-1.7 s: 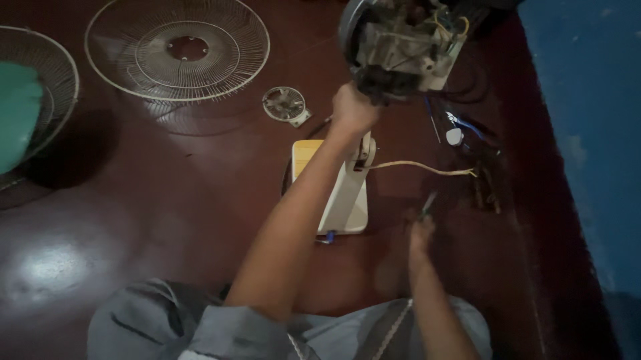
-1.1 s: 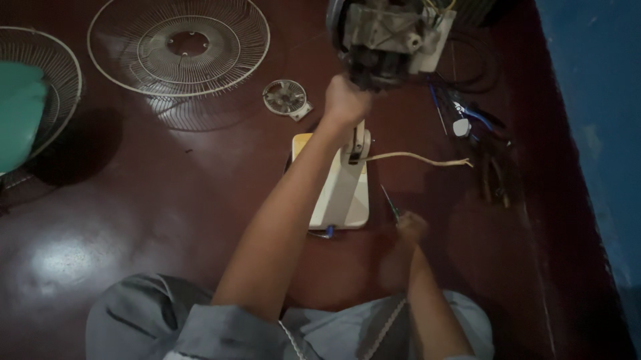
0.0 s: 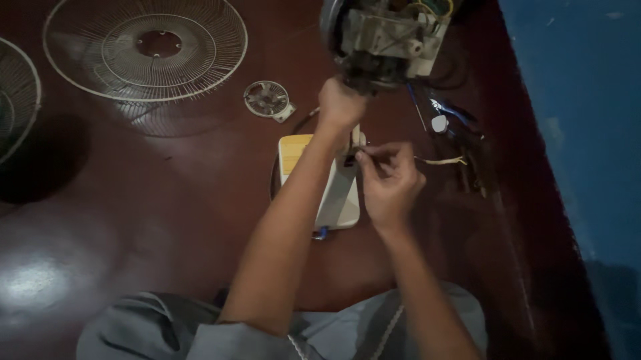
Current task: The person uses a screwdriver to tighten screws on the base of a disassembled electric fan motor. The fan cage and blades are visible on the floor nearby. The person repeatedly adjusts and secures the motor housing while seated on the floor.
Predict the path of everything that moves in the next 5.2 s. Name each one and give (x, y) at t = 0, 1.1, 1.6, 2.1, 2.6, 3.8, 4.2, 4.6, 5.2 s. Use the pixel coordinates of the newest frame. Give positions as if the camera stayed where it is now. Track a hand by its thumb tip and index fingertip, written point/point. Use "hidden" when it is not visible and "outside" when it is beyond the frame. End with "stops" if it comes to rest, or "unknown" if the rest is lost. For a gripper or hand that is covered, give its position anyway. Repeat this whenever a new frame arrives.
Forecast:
right hand: (360, 152)/(375, 149) (355, 152)/(360, 149) (354, 152)/(361, 158) (351, 141)/(366, 153) (346, 151)/(365, 147) (355, 152)/(358, 144) (362, 157)/(355, 153) (362, 159)/(353, 151) (355, 155)/(359, 146)

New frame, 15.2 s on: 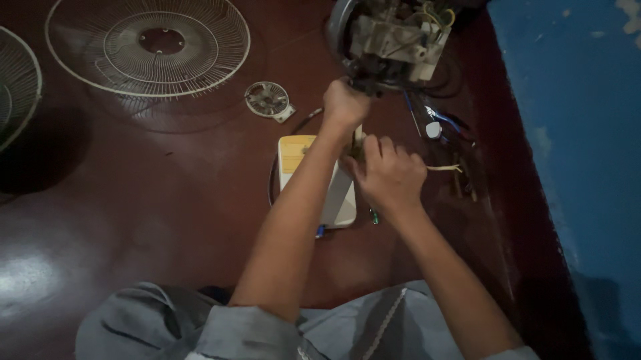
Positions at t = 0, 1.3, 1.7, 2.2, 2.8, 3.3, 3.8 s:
green-handled screwdriver: (373, 213) (421, 196) (397, 171) (387, 171) stops
right hand: (358, 154)/(369, 148) (426, 213)/(421, 212) (398, 182)/(403, 172) (391, 178)/(395, 177) (391, 177)/(393, 178) (387, 182)/(390, 171) (381, 184)/(391, 178)

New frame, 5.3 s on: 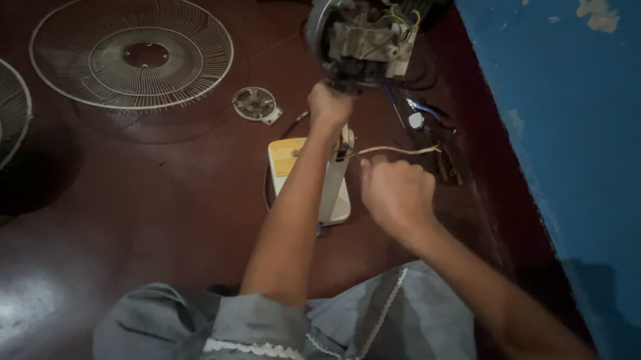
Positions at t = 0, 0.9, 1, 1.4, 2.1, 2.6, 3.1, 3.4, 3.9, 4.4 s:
green-handled screwdriver: (360, 158) (370, 168) (364, 165) (359, 166) (354, 163) (350, 161) (363, 174) (357, 167) (357, 165) (352, 170)
fan motor head with neck: (362, 42) (358, 46) (358, 44) (358, 45) (345, 48) (341, 45) (346, 47) (347, 47) (349, 49) (351, 50)
right hand: (364, 162)/(379, 175) (368, 175)/(373, 166) (365, 175)/(368, 160) (358, 174)/(363, 166) (354, 182)/(361, 175) (353, 161)/(350, 175) (358, 175)/(352, 176) (359, 180)/(359, 169) (357, 180)/(359, 163) (360, 193)/(354, 169)

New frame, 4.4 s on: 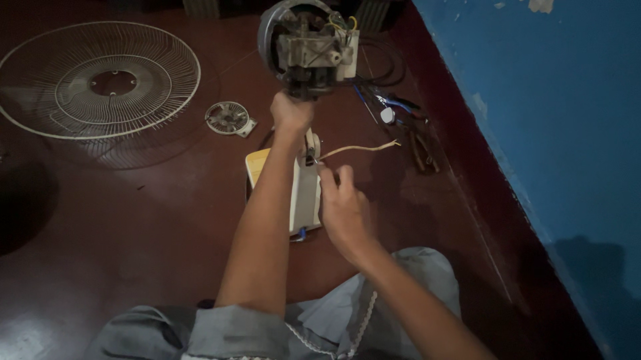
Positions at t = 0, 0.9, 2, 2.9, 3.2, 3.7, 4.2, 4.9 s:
green-handled screwdriver: (319, 167) (320, 164) (319, 167) (323, 160) (324, 158) (337, 185) (320, 169) hidden
right hand: (330, 188)/(321, 166) (321, 186)/(322, 166) (320, 180)/(322, 165) (332, 176)/(333, 159) (330, 167)/(338, 171) (335, 173)/(320, 179) (322, 177)/(321, 163) (325, 181)/(321, 163)

